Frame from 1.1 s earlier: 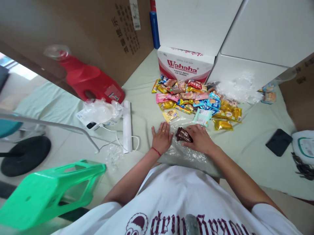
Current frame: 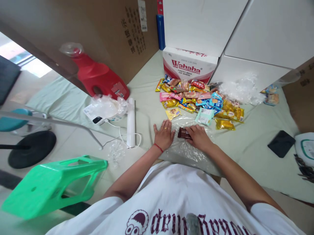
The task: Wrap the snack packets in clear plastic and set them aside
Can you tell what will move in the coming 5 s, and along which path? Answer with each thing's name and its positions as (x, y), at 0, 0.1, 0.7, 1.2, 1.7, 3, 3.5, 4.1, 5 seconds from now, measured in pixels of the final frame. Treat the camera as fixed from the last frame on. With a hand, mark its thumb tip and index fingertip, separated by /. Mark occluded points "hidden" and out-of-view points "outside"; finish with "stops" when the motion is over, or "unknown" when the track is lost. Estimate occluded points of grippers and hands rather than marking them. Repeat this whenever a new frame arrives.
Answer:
dark brown snack packet: (185, 133) (185, 134) (189, 135) (189, 135) (191, 136) (181, 133) (184, 134) (193, 135) (203, 132)
clear plastic wrap sheet: (186, 144) (186, 144) (188, 144) (189, 133) (192, 134) (187, 134) (188, 134) (193, 135) (202, 132)
left hand: (174, 130)/(172, 121) (173, 130)/(171, 121) (165, 159)/(171, 156) (170, 120)/(168, 119) (182, 133)/(187, 131) (177, 136)/(181, 139) (174, 129)/(173, 131) (188, 132)/(182, 127) (202, 154)/(208, 136)
right hand: (186, 139)/(185, 128) (186, 140)/(186, 127) (205, 161)/(201, 162) (210, 134)/(211, 138) (192, 120)/(193, 118) (187, 140)/(178, 136) (184, 144)/(179, 140) (203, 133)/(205, 129) (203, 136)/(200, 132)

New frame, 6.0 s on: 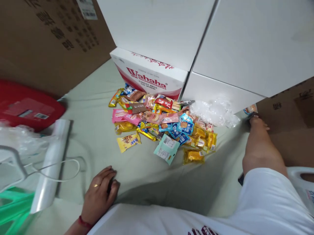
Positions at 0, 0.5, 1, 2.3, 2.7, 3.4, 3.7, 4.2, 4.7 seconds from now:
clear plastic wrap sheet: hidden (206, 113) (169, 150) (144, 178) (145, 185) (135, 193) (123, 198) (128, 227) (132, 207)
left hand: (115, 182)/(117, 175) (114, 185)/(117, 181) (116, 185)/(119, 182) (127, 169)/(129, 165) (101, 170)/(108, 165) (98, 198)/(112, 188) (74, 185)/(92, 171) (68, 213)/(91, 196) (91, 210)/(105, 198)
right hand: (254, 108)/(255, 110) (208, 113)/(209, 108) (166, 158)/(173, 155) (155, 168)/(158, 165) (168, 173)/(174, 170) (142, 159)/(144, 160) (126, 180)/(140, 169) (132, 232)/(140, 202) (134, 198)/(142, 184)

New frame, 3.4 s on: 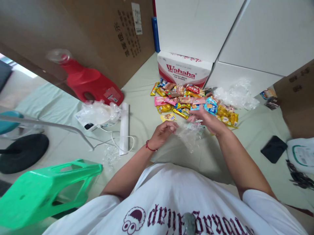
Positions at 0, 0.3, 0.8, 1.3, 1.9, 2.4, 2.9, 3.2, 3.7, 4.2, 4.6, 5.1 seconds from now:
clear plastic wrap sheet: (189, 134) (185, 133) (193, 140) (186, 143) (182, 143) (187, 137) (179, 132) (177, 134) (187, 146) (192, 151) (188, 149) (185, 146)
left hand: (175, 128)/(175, 131) (163, 119)/(164, 120) (169, 125)/(170, 127) (169, 136)/(169, 139) (160, 129)/(158, 131) (160, 129)/(158, 132) (162, 129)/(159, 133) (162, 133)/(159, 136) (166, 143)/(166, 140) (183, 143)/(186, 135) (181, 142)/(181, 132) (176, 144)/(175, 133)
right hand: (196, 109)/(191, 118) (191, 116)/(192, 118) (201, 136)/(196, 135) (188, 137)/(187, 137) (208, 139)/(212, 141) (211, 138)/(213, 138) (178, 136)/(177, 126) (185, 145)/(182, 147) (185, 160)/(178, 156) (201, 183)/(199, 185) (192, 167)/(188, 159) (210, 111)/(208, 112)

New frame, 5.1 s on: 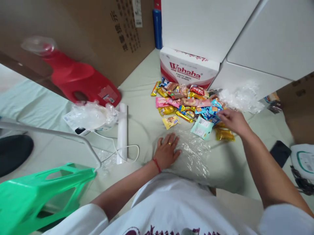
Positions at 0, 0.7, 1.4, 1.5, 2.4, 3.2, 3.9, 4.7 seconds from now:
red-edged brown snack packet: (176, 95) (178, 92) (204, 141) (205, 138) (224, 114) (183, 144) (183, 141) (181, 145)
left hand: (180, 150)/(179, 138) (174, 145)/(178, 135) (177, 143)/(175, 131) (176, 143)/(175, 131) (176, 142)/(175, 130) (174, 143)/(175, 132) (174, 142)/(175, 132) (170, 139)/(171, 130)
right hand: (217, 115)/(215, 116) (178, 92)/(178, 92) (204, 140)/(202, 138) (209, 138)/(204, 134) (227, 111)/(219, 109) (183, 140)/(184, 135) (181, 150)/(187, 136) (183, 154)/(179, 140)

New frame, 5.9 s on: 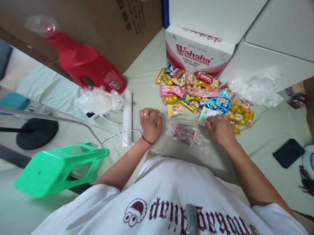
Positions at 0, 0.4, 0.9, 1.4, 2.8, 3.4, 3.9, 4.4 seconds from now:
clear plastic wrap sheet: (186, 134) (187, 135) (180, 132) (184, 134) (201, 146) (288, 118) (293, 107) (299, 95)
red-edged brown snack packet: (184, 134) (187, 135) (182, 131) (182, 133) (200, 146) (287, 118) (293, 107) (299, 95)
left hand: (159, 116)/(160, 113) (182, 138)/(188, 133) (172, 139)/(181, 137) (168, 128)/(169, 129) (195, 161)/(203, 153) (172, 140)/(175, 137) stops
right hand: (204, 122)/(206, 122) (190, 120)/(190, 121) (186, 141)/(177, 132) (180, 146)/(174, 137) (200, 145)/(198, 145) (295, 115)/(298, 118) unknown

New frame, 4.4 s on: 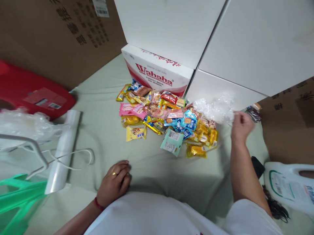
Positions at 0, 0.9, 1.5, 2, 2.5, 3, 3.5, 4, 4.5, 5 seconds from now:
clear plastic wrap sheet: (229, 116) (150, 171) (164, 149) (166, 159) (160, 161) (161, 153) (156, 157) (168, 172) (161, 180) (144, 197)
left hand: (127, 173)/(132, 171) (143, 167)/(144, 163) (149, 149)/(148, 132) (163, 157)/(160, 156) (160, 164)/(157, 158) (150, 160)/(150, 155) (150, 162)/(150, 161) (136, 158)/(136, 161) (132, 158)/(136, 164) (125, 158)/(137, 167)
right hand: (238, 112)/(233, 110) (160, 173)/(168, 176) (184, 163)/(187, 161) (186, 169)/(185, 170) (168, 159)/(169, 154) (192, 156)/(185, 149) (163, 162)/(164, 158) (199, 168)/(202, 163) (138, 187)/(139, 183) (136, 197)/(145, 192)

